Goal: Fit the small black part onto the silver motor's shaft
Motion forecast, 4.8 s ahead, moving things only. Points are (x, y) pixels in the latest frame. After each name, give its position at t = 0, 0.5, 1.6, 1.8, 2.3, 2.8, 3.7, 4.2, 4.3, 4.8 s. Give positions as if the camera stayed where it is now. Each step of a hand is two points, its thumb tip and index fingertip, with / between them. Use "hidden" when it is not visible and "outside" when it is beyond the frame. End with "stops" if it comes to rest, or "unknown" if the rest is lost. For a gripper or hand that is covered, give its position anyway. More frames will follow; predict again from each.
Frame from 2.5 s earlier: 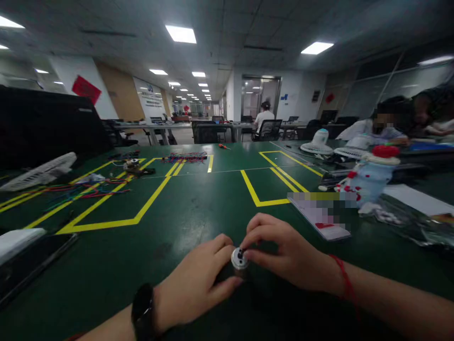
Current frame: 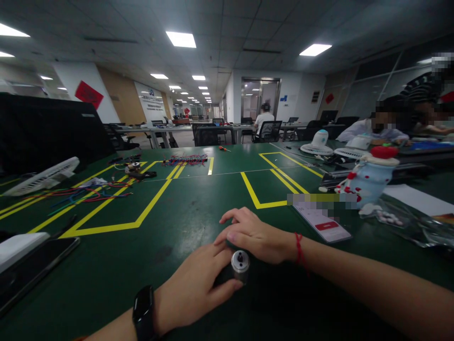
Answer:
small black ring-shaped part: (252, 263) (241, 259) (241, 259) (241, 259) (241, 259) (241, 259) (270, 252) (259, 251) (257, 250) (243, 249)
left hand: (239, 283)/(242, 267) (241, 281)/(236, 273) (240, 282)/(238, 270) (239, 282)/(239, 269) (241, 282)/(238, 272) (240, 281)/(236, 273) (236, 282)/(241, 266) (237, 282)/(240, 262) (238, 282)/(239, 259) (237, 284)/(237, 253)
right hand: (229, 236)/(217, 244) (253, 236)/(255, 237) (238, 233)/(234, 239) (227, 226)/(216, 241) (238, 228)/(235, 242) (257, 239)/(262, 247) (274, 256)/(272, 251) (273, 255)/(267, 245) (278, 258)/(273, 249) (250, 250)/(242, 249)

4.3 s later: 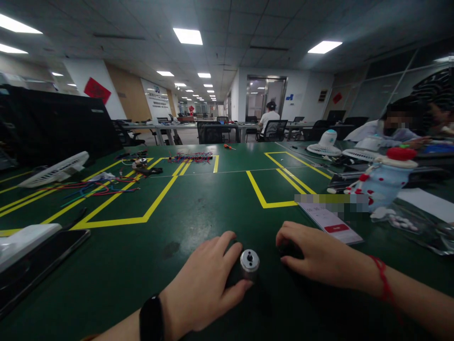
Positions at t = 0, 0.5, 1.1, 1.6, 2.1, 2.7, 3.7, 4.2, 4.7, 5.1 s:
small black ring-shaped part: (265, 250) (252, 248) (246, 254) (249, 259) (249, 259) (249, 259) hidden hidden (250, 258) (251, 259)
left hand: (246, 282)/(247, 258) (245, 284)/(245, 252) (248, 283)/(248, 263) (248, 284)/(253, 265) (248, 285)/(251, 265) (251, 282)/(252, 269) (248, 282)/(250, 271) (249, 280)/(250, 270) (250, 282)/(252, 272) (248, 282)/(251, 268)
right hand: (287, 260)/(282, 250) (260, 250)/(253, 249) (253, 255)/(246, 255) (271, 228)/(271, 235) (267, 245)/(272, 251) (261, 255)/(257, 249) (285, 266)/(276, 259) (281, 270)/(277, 262) (257, 263)/(248, 258) (276, 225)/(276, 235)

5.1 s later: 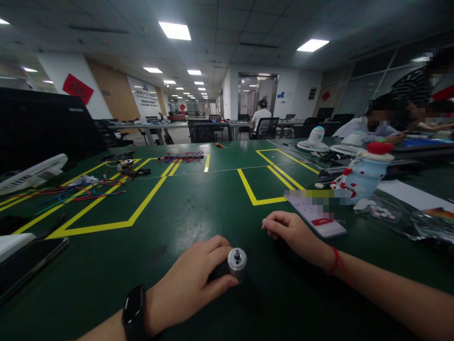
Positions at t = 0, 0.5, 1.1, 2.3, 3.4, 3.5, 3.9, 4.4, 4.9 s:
small black ring-shaped part: (238, 257) (238, 257) (260, 265) (236, 255) (238, 253) (238, 257) (238, 246) hidden hidden
right hand: (263, 222)/(264, 231) (245, 249)/(240, 246) (267, 275)/(261, 271) (241, 259)/(235, 256) (241, 255)/(238, 255) (247, 248)/(247, 251) (241, 247)/(239, 249) (274, 264)/(265, 256) (262, 255)/(271, 256)

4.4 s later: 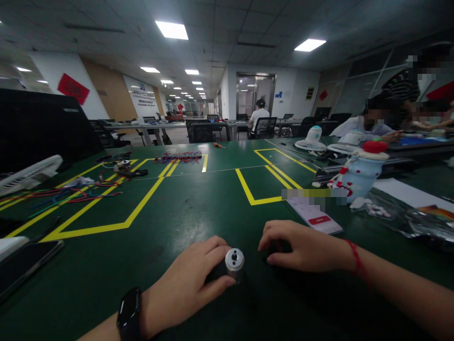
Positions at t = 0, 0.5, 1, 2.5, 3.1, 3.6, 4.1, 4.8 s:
small black ring-shaped part: hidden hidden hidden (233, 257) (236, 257) (236, 257) (258, 262) (259, 267)
right hand: (271, 263)/(263, 256) (259, 255)/(268, 256) (262, 255)/(262, 252) (232, 260)/(233, 256) (263, 212)/(262, 220) (247, 246)/(243, 243) (260, 266)/(256, 261) (258, 230)/(259, 234)

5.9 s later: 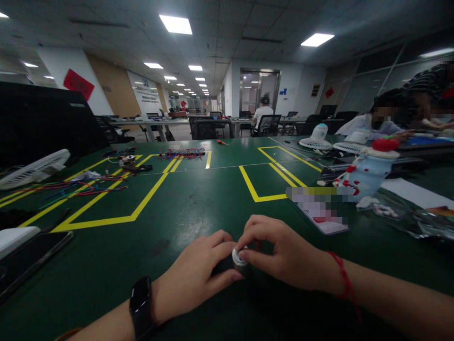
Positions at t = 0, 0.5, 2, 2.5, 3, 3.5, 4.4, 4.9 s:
small black ring-shaped part: (239, 253) (241, 253) (241, 253) (262, 262) (240, 251) (242, 253) (242, 251) (261, 260)
right hand: (243, 256)/(238, 254) (268, 214)/(263, 217) (265, 229)/(265, 232) (265, 269)/(264, 260) (239, 257)/(238, 254) (260, 220)/(258, 221) (245, 256)/(242, 251) (267, 267)/(261, 264)

